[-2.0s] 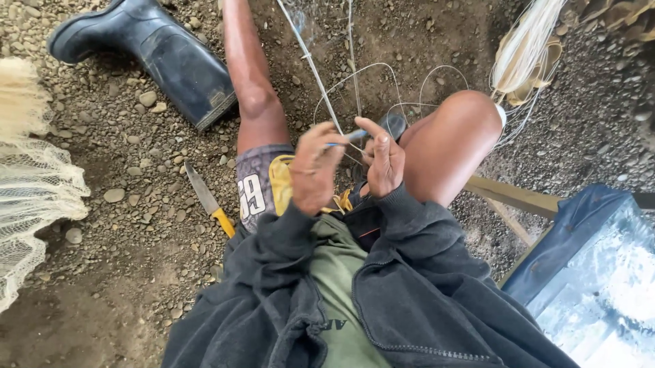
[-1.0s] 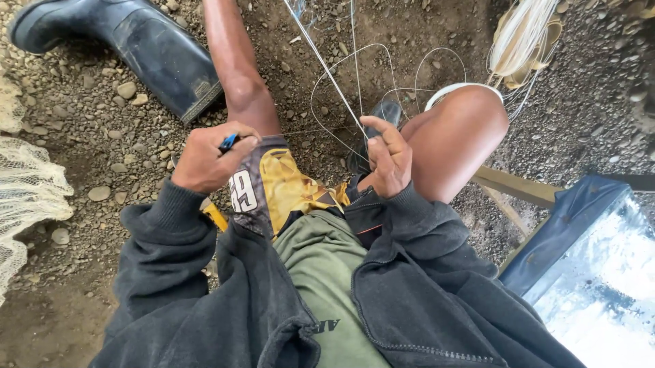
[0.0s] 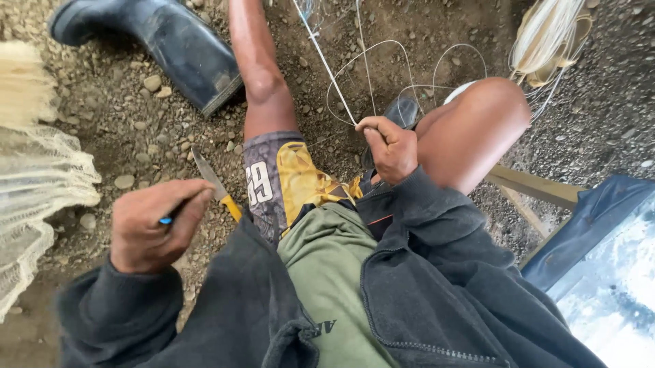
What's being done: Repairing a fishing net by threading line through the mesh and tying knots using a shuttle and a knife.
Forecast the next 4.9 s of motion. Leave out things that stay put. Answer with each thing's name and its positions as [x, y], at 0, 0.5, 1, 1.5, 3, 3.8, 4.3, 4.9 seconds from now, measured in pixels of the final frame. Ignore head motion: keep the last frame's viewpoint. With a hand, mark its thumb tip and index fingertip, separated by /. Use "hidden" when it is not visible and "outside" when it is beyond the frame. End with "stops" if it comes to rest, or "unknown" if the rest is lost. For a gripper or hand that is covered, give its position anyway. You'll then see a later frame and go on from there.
blue netting shuttle: [167, 219] [391, 236] [375, 135] [313, 120] [285, 131] [253, 166] [203, 176] [218, 151]
clear fishing net with white edge line: [325, 65] [335, 49] [330, 50] [338, 53] [335, 58] [336, 61] [323, 61] [320, 42]
left hand: [211, 195]/[212, 187] [438, 255]/[434, 210] [375, 136]/[373, 117] [275, 118]/[286, 113] [294, 123]/[303, 121] [265, 160]/[270, 155] [231, 157]/[232, 152] [225, 118]/[236, 116]
right hand: [371, 129]/[358, 125] [411, 126]/[390, 107] [413, 120]/[380, 109] [407, 125]/[382, 105] [380, 138]/[379, 110] [385, 133]/[375, 127] [380, 130]/[370, 125] [343, 119]/[333, 112]

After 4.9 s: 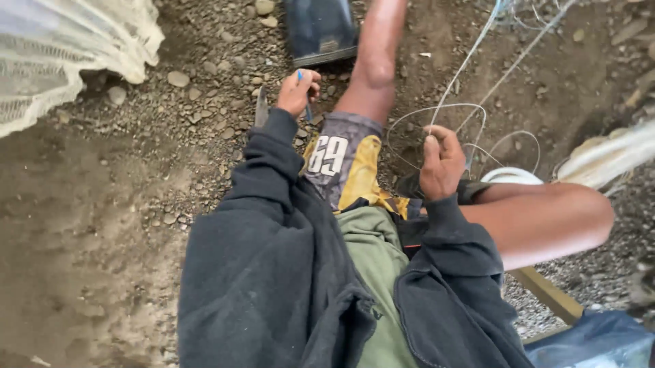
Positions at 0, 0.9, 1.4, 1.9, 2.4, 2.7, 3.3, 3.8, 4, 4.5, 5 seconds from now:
blue netting shuttle: [304, 95] [317, 61] stops
yellow-handled knife: [261, 110] [236, 98] [354, 199] [385, 125] [392, 119] [393, 120] [393, 131] [253, 95] [258, 115] [268, 111] [268, 111]
clear fishing net with white edge line: [463, 66] [437, 84] [434, 73] [433, 59] [426, 61] [427, 54] [417, 51] [457, 76] [451, 82] [447, 99] [468, 107]
left hand: [310, 68]/[319, 73] [238, 119]/[235, 112] [360, 194]/[360, 194] [400, 127]/[395, 127] [395, 123]/[393, 133] [393, 121]/[394, 136] [395, 131]/[394, 154] [243, 68]/[255, 84] [273, 97]/[264, 106] [333, 119]/[349, 112] [426, 84]/[439, 76]
right hand: [431, 140]/[427, 129] [422, 154]/[423, 143] [423, 137]/[422, 126] [416, 135]/[418, 122] [413, 137]/[413, 125] [410, 139]/[411, 127] [400, 145]/[402, 139] [449, 151]/[440, 142] [446, 156]/[437, 151] [439, 166]/[439, 162] [462, 172]/[464, 163]

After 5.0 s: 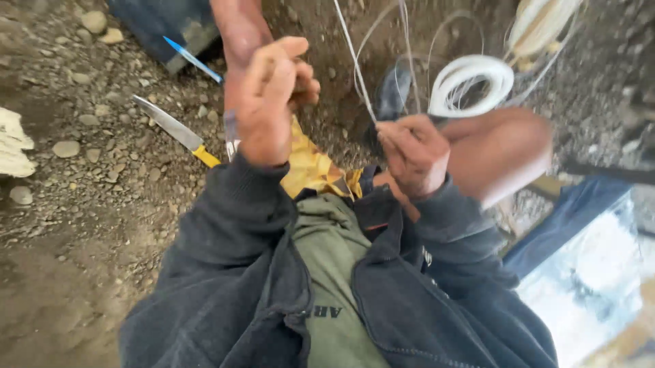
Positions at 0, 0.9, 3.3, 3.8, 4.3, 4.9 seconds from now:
clear fishing net with white edge line: [355, 61] outside outside outside outside outside
left hand: [287, 69]/[298, 50] [344, 115]/[351, 114] outside outside outside outside
right hand: [384, 135]/[380, 126] outside [544, 91]/[529, 105] [529, 104]/[516, 125] [516, 96]/[504, 117] outside

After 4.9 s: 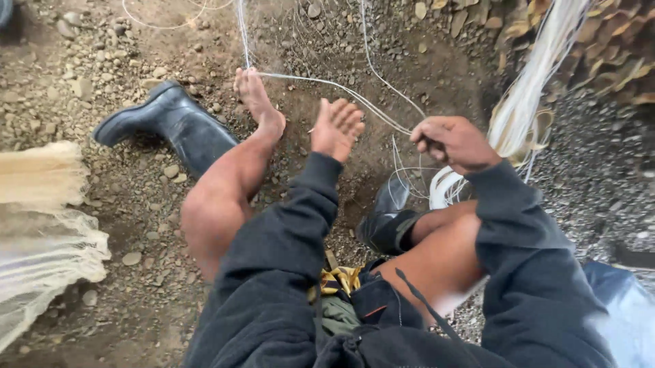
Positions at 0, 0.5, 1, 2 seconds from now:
clear fishing net with white edge line: [343, 88] [294, 64] [286, 30] [470, 142]
left hand: [316, 95]/[336, 96] [281, 121]/[286, 119] [264, 176]/[266, 175] [363, 164]/[367, 157]
right hand: [423, 125]/[414, 136] [393, 90]/[383, 80] outside outside

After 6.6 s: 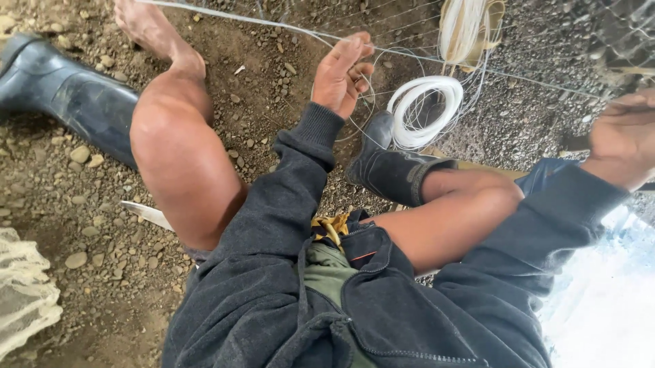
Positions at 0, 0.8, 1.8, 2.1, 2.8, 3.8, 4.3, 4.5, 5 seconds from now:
clear fishing net with white edge line: [399, 31] [377, 17] outside outside outside outside outside outside outside
left hand: [355, 45]/[361, 38] [393, 65]/[398, 52] [442, 69]/[445, 62] [452, 76]/[460, 60] [487, 88]/[488, 77] [501, 81]/[502, 73] [449, 52]/[447, 44] [412, 48]/[409, 42] [364, 32]/[365, 28]
right hand: outside outside outside outside outside [642, 77]/[641, 77] [505, 46]/[496, 35] [436, 38]/[429, 31] [408, 38]/[407, 40]

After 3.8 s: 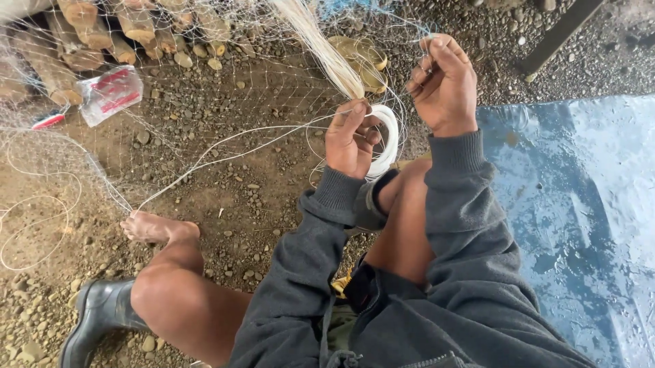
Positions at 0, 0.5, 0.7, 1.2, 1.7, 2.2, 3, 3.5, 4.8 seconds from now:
clear fishing net with white edge line: [251, 102] [201, 119] [182, 135] [173, 137] [169, 144] [178, 165] [170, 168] [184, 178] [239, 195]
left hand: [359, 108]/[360, 102] [310, 120]/[309, 115] [289, 133]/[287, 130] [253, 148]/[253, 144] [220, 162]/[224, 160] [266, 160]/[266, 155] [255, 174]/[255, 178] [265, 214]/[268, 213] [329, 243]/[329, 235]
right hand: [434, 43]/[432, 43] [335, 93]/[325, 92] [291, 121]/[287, 120] [282, 130]/[286, 130] [353, 75]/[355, 83] [340, 76]/[335, 71] [274, 206]/[261, 195] [265, 227]/[266, 234] [283, 224]/[284, 235]

